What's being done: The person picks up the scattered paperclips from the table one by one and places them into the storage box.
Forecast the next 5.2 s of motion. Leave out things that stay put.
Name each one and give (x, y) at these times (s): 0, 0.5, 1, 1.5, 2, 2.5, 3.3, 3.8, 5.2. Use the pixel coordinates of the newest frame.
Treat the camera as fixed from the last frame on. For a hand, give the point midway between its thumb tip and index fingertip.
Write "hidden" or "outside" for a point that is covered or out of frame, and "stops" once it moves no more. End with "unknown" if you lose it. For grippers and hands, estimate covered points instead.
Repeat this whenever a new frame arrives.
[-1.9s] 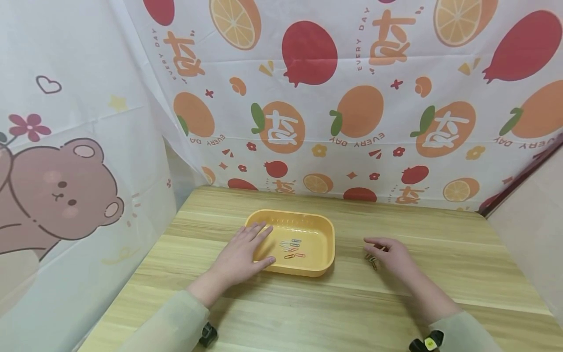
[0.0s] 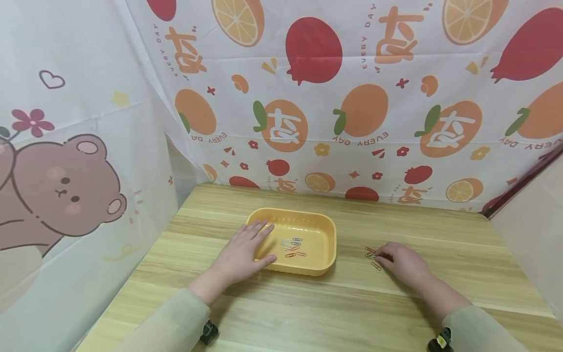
pale pink paperclip: hidden hidden (381, 261) (382, 263) (381, 262) (380, 262) (378, 254) (366, 242) (313, 229)
right hand: (361, 260) (363, 261) (368, 265) (368, 267) (368, 266) (368, 266) (366, 258) (352, 244) (299, 230)

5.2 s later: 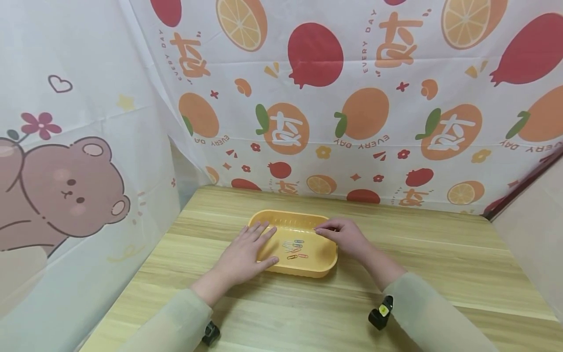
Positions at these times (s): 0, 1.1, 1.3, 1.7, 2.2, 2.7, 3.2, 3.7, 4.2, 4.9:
pale pink paperclip: (314, 231) (304, 249) (303, 250) stops
right hand: (301, 232) (292, 254) (293, 254) (289, 251) (285, 246) (294, 234) (320, 232) (348, 247) (362, 260) (363, 269)

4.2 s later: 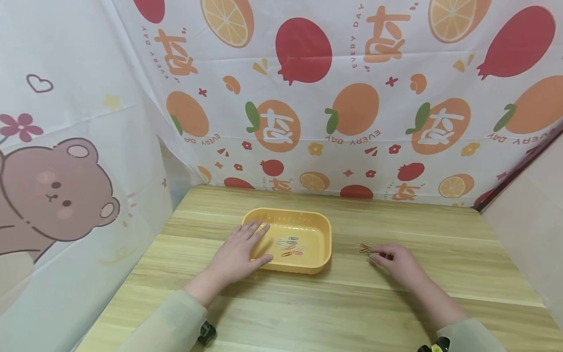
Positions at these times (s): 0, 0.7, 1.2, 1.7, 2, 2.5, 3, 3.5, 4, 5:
red paperclip: (370, 262) (371, 261) (370, 261) (369, 260) (368, 260) (369, 253) (366, 247) (357, 240) (342, 229) (307, 224)
right hand: (355, 255) (357, 264) (357, 265) (357, 265) (357, 263) (355, 257) (354, 251) (344, 242) (330, 230) (294, 226)

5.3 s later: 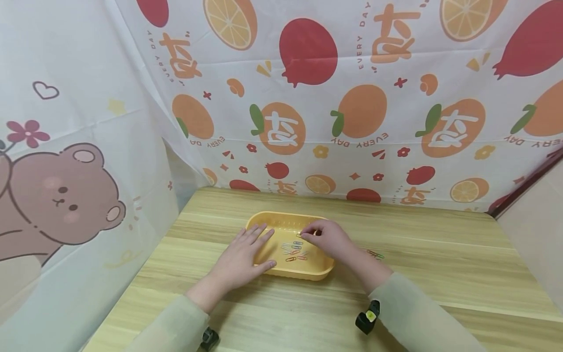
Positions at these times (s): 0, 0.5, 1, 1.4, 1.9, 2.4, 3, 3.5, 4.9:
red paperclip: (300, 234) (300, 242) (303, 248) stops
right hand: (286, 238) (287, 246) (295, 248) (293, 248) (287, 242) (294, 234) (319, 230) (350, 239) (366, 257)

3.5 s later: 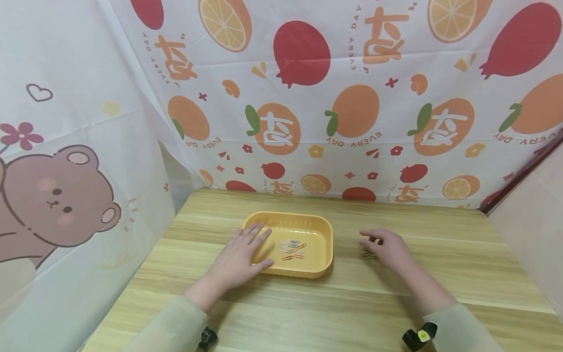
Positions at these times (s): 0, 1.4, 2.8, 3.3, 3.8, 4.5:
right hand: (346, 237) (362, 255) (371, 261) stops

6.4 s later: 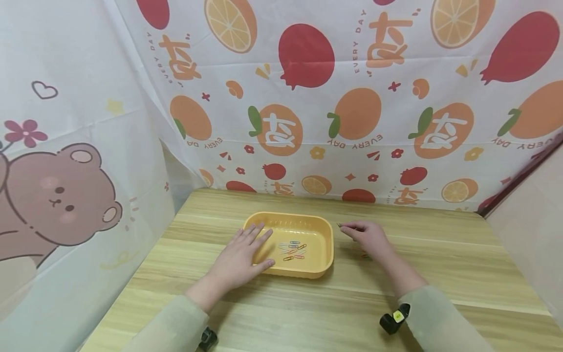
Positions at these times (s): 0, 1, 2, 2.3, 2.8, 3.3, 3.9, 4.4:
green paperclip: (340, 226) (293, 230) (279, 256) stops
right hand: (326, 227) (280, 234) (266, 259) (266, 258) (269, 250) (278, 240) (302, 230) (330, 234)

